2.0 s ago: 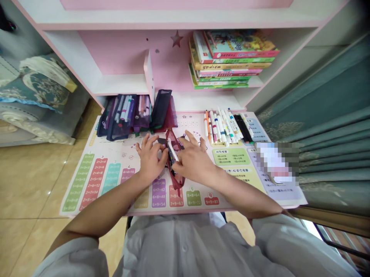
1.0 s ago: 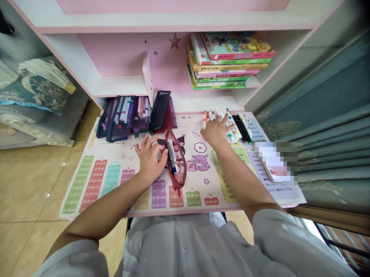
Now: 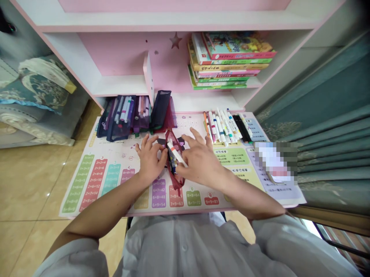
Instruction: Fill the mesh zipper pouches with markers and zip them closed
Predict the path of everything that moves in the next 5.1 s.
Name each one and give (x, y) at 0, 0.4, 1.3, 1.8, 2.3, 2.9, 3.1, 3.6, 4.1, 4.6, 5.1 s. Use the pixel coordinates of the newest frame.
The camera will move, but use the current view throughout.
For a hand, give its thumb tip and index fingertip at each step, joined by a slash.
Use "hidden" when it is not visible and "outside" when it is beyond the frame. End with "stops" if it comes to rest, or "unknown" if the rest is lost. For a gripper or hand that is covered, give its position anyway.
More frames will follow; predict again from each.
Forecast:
white marker with brown band: hidden hidden (211, 127) (193, 140) (174, 148) (176, 155) stops
right hand: (180, 164)/(182, 165) (172, 163)/(173, 158) (208, 130)/(211, 128) (191, 139)/(193, 143) (171, 159)/(171, 158) (214, 134)/(217, 135) (243, 138)/(248, 135) (247, 142)/(256, 136) (247, 145)/(257, 139) (247, 143)/(251, 140) (249, 142)/(251, 141)

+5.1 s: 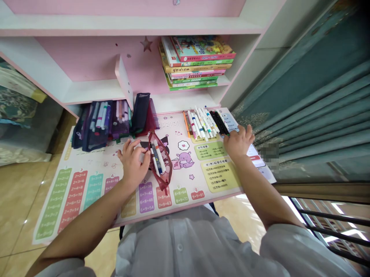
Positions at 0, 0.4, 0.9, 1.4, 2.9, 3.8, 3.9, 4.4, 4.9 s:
red mesh zipper pouch: (161, 162) (161, 161) (161, 161) (159, 163) (156, 163) (151, 166) (152, 164) (146, 160) (144, 158)
black marker with green band: (221, 123) (224, 122) (192, 130) (161, 154) (149, 160) (149, 160) (149, 160) hidden hidden
left hand: (147, 152)/(146, 155) (147, 151)/(146, 155) (147, 151)/(146, 155) (146, 153)/(146, 155) (140, 157)/(147, 156) (138, 153)/(141, 154) (136, 151)/(138, 152) (159, 155)/(159, 152) (173, 148)/(171, 157)
right hand: (226, 136)/(228, 135) (228, 135)/(228, 134) (200, 147)/(203, 150) (171, 169)/(174, 172) (164, 152)/(163, 150) (171, 149)/(172, 151) (172, 149)/(174, 152) (172, 153)/(174, 157) (174, 153)/(175, 157)

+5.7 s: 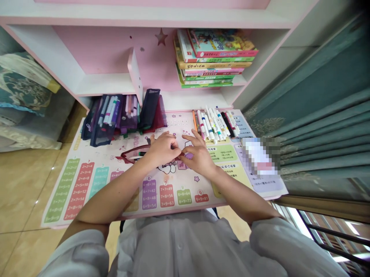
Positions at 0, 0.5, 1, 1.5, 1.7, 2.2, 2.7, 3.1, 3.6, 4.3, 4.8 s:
red mesh zipper pouch: (150, 155) (151, 155) (153, 155) (156, 155) (157, 155) (159, 154) (163, 153) (165, 152) (165, 153) (159, 156) (160, 157)
left hand: (176, 150)/(175, 153) (174, 149)/(174, 155) (171, 149)/(171, 154) (169, 147)/(169, 153) (169, 147)/(168, 153) (168, 146)/(165, 152) (165, 145)/(163, 151) (164, 145)/(162, 150) (161, 145)/(161, 151) (154, 151)/(154, 158) (150, 153)/(150, 160)
right hand: (181, 155)/(181, 157) (182, 155)/(183, 157) (183, 154)/(184, 156) (185, 152)/(186, 155) (185, 152)/(186, 155) (187, 151)/(188, 155) (190, 150)/(192, 154) (192, 149)/(194, 153) (193, 151)/(192, 153) (178, 154)/(180, 157) (177, 154)/(180, 157)

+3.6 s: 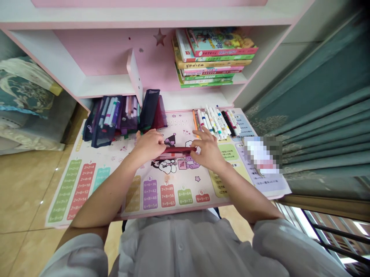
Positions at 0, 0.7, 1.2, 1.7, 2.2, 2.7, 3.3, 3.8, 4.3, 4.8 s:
red mesh zipper pouch: (165, 153) (156, 155) (157, 156) (157, 155) (158, 154) (159, 154) (160, 153) (160, 153) stops
left hand: (161, 145)/(161, 151) (154, 152)/(154, 159) (150, 153)/(150, 160) (147, 153)/(147, 159) (145, 152)/(145, 159) (143, 151)/(142, 158) (141, 150)/(141, 156) (139, 149)/(140, 154) (138, 148)/(138, 152) (135, 147)/(135, 152)
right hand: (193, 151)/(192, 153) (178, 154)/(180, 157) (177, 154)/(180, 157) unknown

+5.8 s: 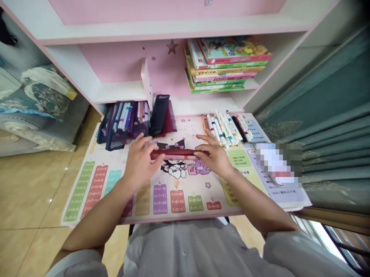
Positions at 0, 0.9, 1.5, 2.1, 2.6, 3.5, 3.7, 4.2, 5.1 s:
red mesh zipper pouch: (178, 155) (132, 177) (115, 157) stops
navy mesh zipper pouch: (160, 114) (160, 114) (160, 114) (160, 114) (162, 112) (168, 114) (174, 113) (181, 152) (189, 160)
left hand: (161, 154)/(158, 150) (115, 172)/(114, 174) (106, 152)/(100, 155) (112, 138)/(112, 136) (160, 119)/(158, 118) (162, 118)/(157, 113) (167, 120)/(164, 121) (167, 156)/(163, 157) (161, 161)/(160, 163)
right hand: (196, 152)/(196, 155) (150, 162)/(154, 164) (134, 146)/(136, 147) (168, 149)/(169, 148) (183, 149)/(181, 149) (184, 148)/(181, 149) (184, 149)/(182, 147) (177, 155)/(177, 155) (157, 159)/(162, 160)

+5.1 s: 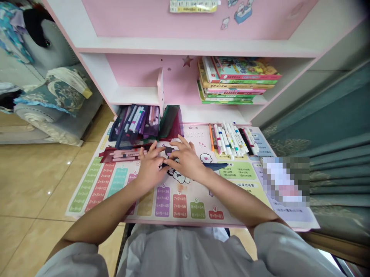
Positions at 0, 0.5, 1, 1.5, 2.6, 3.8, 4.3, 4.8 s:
right hand: (164, 161)/(169, 163) (165, 160)/(168, 162) (170, 162)/(169, 164) (168, 164)/(171, 167) (172, 164)/(175, 166) (180, 164)/(181, 168) (182, 163)/(183, 167) (185, 162)/(185, 166)

